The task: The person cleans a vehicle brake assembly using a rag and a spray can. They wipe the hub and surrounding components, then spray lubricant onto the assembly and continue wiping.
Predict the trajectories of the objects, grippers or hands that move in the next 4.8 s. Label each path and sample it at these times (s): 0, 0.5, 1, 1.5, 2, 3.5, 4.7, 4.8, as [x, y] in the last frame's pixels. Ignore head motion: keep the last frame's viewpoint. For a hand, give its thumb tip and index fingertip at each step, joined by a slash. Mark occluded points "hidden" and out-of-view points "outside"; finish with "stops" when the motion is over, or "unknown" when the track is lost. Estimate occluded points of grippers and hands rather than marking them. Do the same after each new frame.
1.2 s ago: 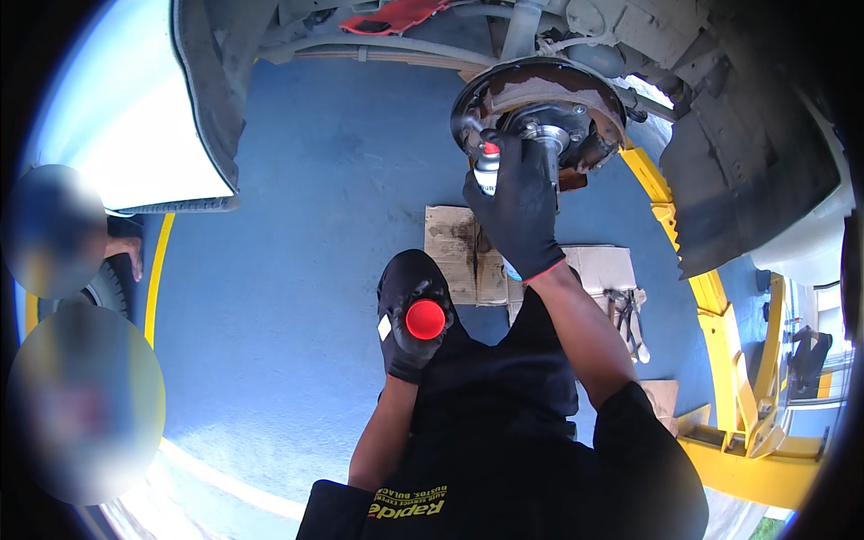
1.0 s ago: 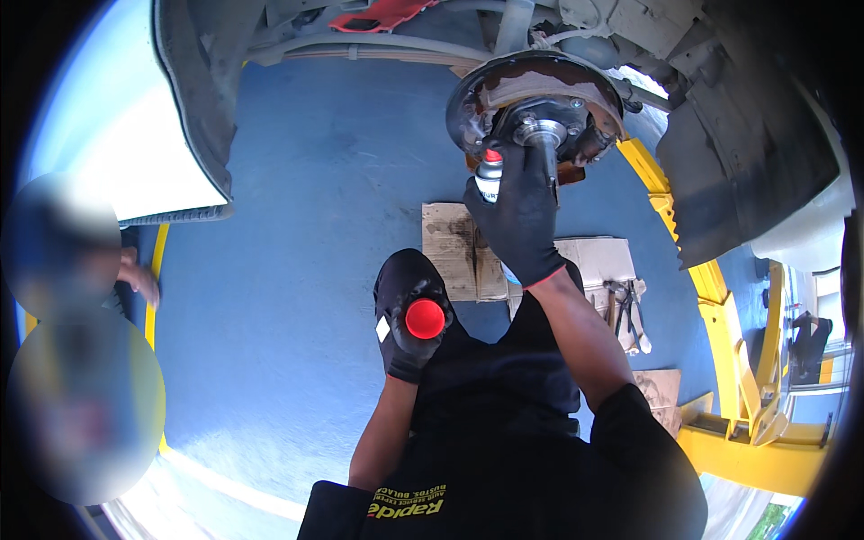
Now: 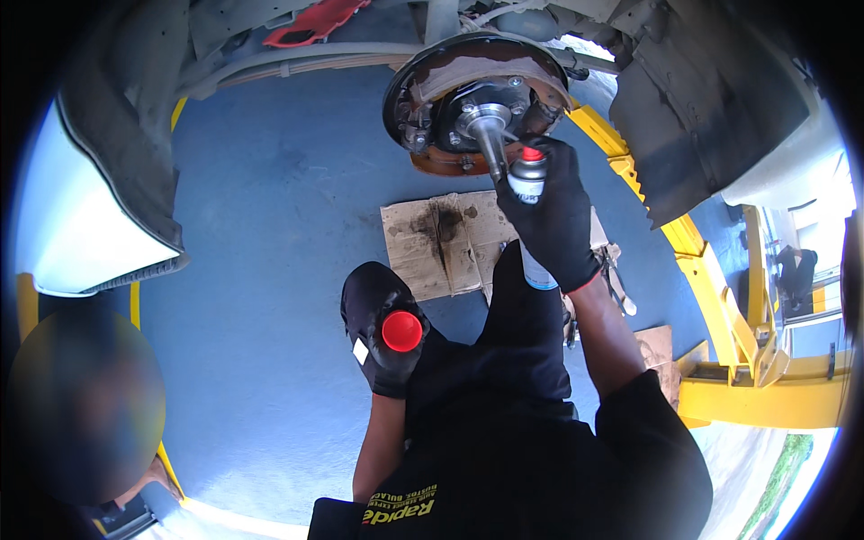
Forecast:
white and blue aerosol spray can: [532, 216] [551, 230] [552, 239] [573, 221] [583, 189] [587, 159] [436, 349] [434, 349]
red plastic spray can cap: [401, 331] [406, 328] [408, 326] [411, 322] [410, 318] [404, 318] [388, 305] [383, 305]
left hand: [393, 320]/[390, 297] [416, 320]/[398, 293] [433, 319]/[410, 290] [429, 314]/[413, 288] [431, 311]/[412, 284] [422, 309]/[405, 286] [383, 295]/[389, 286] [377, 294]/[386, 287]
right hand: [510, 183]/[536, 146] [527, 206]/[549, 166] [538, 206]/[558, 172] [555, 187]/[584, 158] [557, 158]/[596, 127] [566, 121]/[604, 90] [410, 360]/[416, 326] [409, 363]/[417, 327]

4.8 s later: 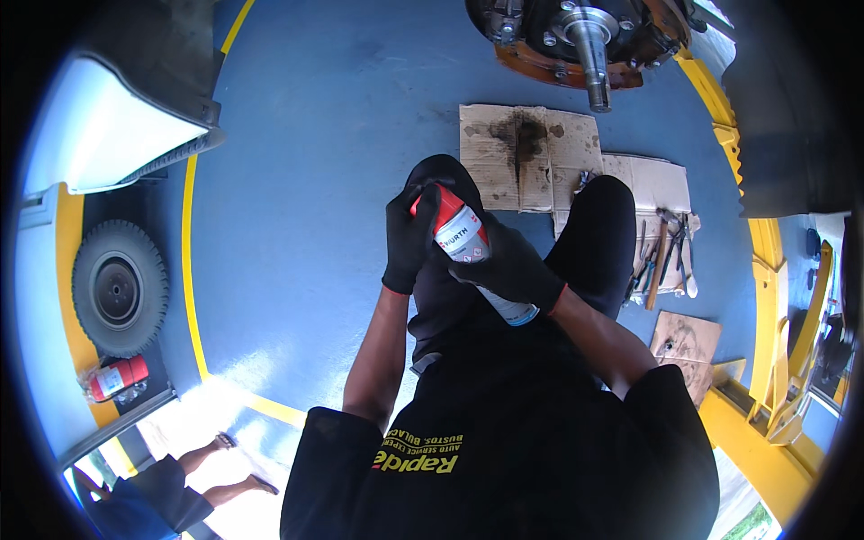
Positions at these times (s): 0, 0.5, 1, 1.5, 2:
white and blue aerosol spray can: [483, 263] [486, 247] [497, 205] [425, 193] [385, 170]
red plastic spray can cap: [437, 202] [426, 194] [442, 144] [470, 180] [414, 139]
left hand: [432, 189]/[445, 183] [422, 182]/[439, 175] [437, 132]/[444, 119] [338, 299]/[325, 305] [351, 307]/[334, 310]
right hand: [452, 272]/[470, 235] [454, 265]/[474, 215] [455, 202]/[472, 160] [436, 171]/[431, 172] [387, 150]/[401, 142]

